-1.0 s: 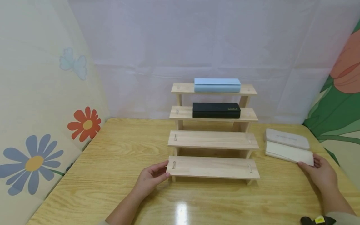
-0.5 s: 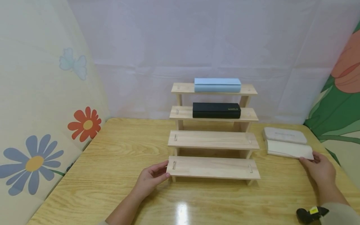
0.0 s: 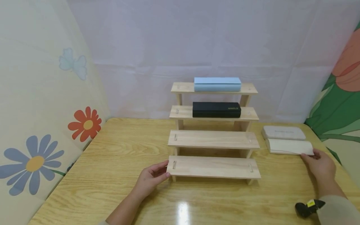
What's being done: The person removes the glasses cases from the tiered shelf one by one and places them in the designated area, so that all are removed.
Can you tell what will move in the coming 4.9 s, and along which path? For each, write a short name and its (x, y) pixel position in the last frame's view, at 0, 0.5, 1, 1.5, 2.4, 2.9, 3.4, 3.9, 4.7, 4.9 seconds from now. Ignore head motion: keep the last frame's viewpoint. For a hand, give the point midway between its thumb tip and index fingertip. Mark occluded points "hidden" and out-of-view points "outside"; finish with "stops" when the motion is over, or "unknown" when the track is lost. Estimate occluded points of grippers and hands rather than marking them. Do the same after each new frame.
right hand: (296, 150) (295, 147) (290, 139) (284, 133) (278, 127) (270, 120) (258, 113) (248, 109) (231, 109) (227, 107)

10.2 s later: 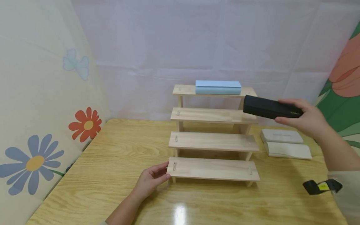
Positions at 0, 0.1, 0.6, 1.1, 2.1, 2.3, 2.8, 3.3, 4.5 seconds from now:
black glasses case: (272, 109) (275, 109) (284, 114) (295, 120) (301, 139) (302, 144) (300, 150) (297, 159) (293, 169)
right hand: (263, 109) (265, 110) (275, 114) (287, 120) (292, 140) (292, 144) (291, 152) (289, 160) (284, 168)

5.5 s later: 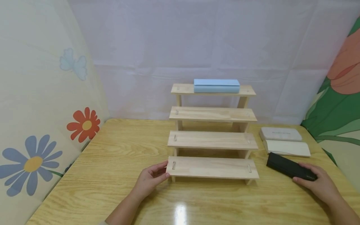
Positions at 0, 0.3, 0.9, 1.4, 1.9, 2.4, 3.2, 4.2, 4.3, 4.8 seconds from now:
black glasses case: (291, 167) (293, 166) (295, 165) (294, 162) (292, 159) (291, 155) stops
right hand: (283, 167) (287, 165) (296, 162) (298, 161) (297, 158) (294, 154) (294, 151) (288, 136) (287, 134) (281, 125)

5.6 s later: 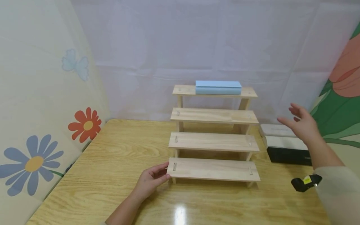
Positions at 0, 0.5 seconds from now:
right hand: (271, 109) (259, 98)

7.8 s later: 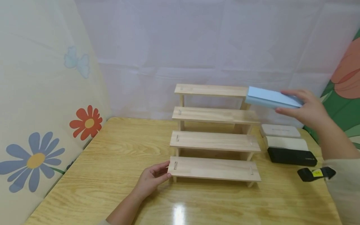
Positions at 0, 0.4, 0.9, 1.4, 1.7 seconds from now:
light blue glasses case: (274, 100) (283, 105) (292, 113) (298, 126) (300, 132)
right hand: (265, 99) (274, 104) (284, 112) (290, 125) (292, 132)

